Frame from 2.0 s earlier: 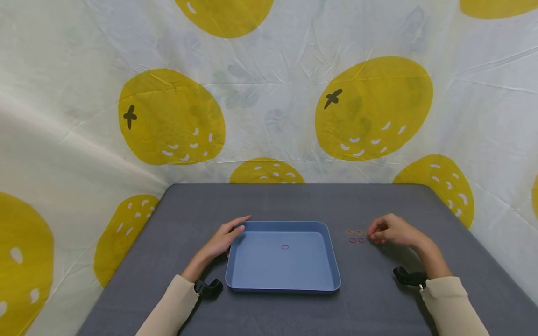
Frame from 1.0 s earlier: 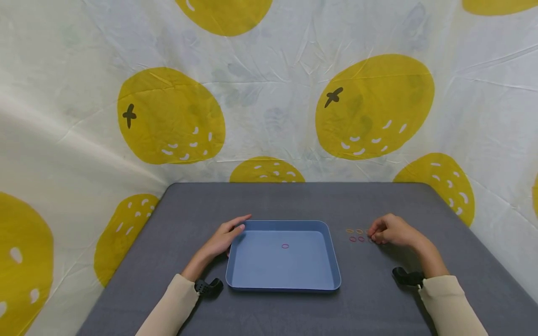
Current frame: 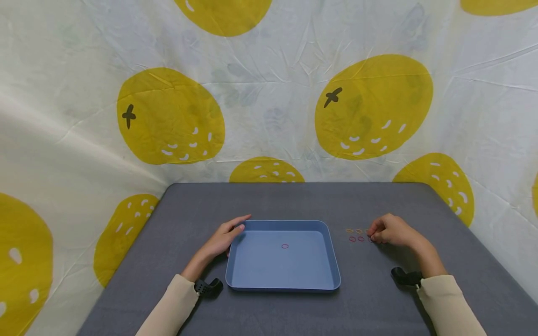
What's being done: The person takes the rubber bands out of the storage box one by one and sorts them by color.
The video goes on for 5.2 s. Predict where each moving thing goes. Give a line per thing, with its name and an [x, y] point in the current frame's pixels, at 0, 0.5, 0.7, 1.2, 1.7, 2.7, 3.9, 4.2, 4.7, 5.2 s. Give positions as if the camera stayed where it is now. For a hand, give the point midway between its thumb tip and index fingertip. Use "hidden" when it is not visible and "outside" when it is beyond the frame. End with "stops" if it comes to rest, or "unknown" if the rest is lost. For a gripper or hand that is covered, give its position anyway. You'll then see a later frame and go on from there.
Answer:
right hand: [377, 240] [379, 239] [379, 239] [377, 239] [377, 238] [371, 228] [346, 222] [337, 221] [322, 219] [306, 217]

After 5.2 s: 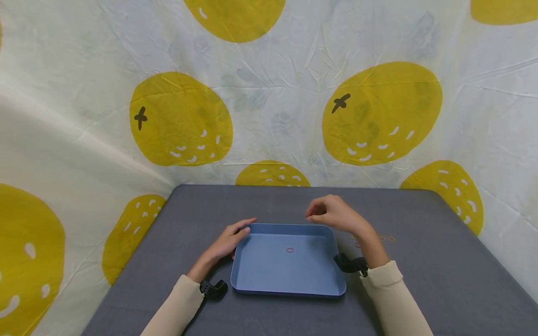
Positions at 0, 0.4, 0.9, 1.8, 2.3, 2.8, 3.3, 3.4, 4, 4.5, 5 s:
right hand: [313, 221] [300, 220] [292, 224] [293, 229] [293, 232] [291, 239] [293, 246] stops

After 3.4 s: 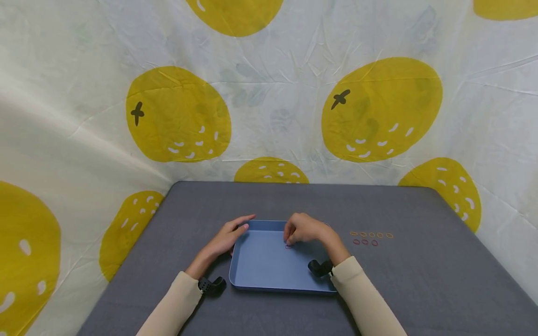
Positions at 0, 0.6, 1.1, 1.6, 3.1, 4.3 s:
red rubber band: [288, 246] [289, 247] [289, 247] [289, 246] [286, 236] [292, 225]
right hand: [292, 244] [294, 246] [295, 247] [295, 245] [291, 234] [295, 224]

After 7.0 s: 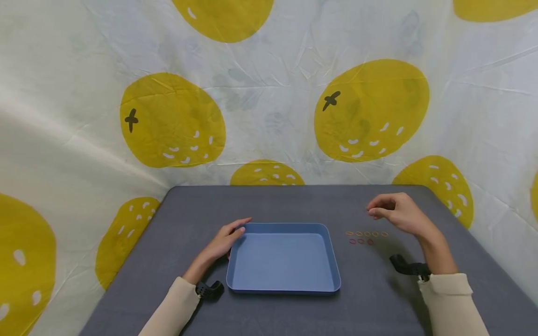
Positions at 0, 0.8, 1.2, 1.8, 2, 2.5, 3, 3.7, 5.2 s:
red rubber band: [369, 216] [381, 230] [381, 235] [380, 239] stops
right hand: [375, 213] [388, 227] [389, 233] [389, 241] stops

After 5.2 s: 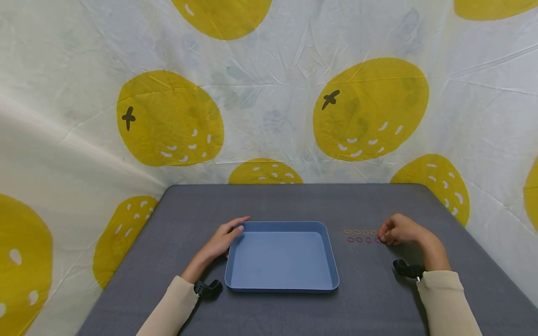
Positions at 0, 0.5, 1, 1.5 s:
right hand: [388, 241] [390, 238] [385, 229] [374, 216]

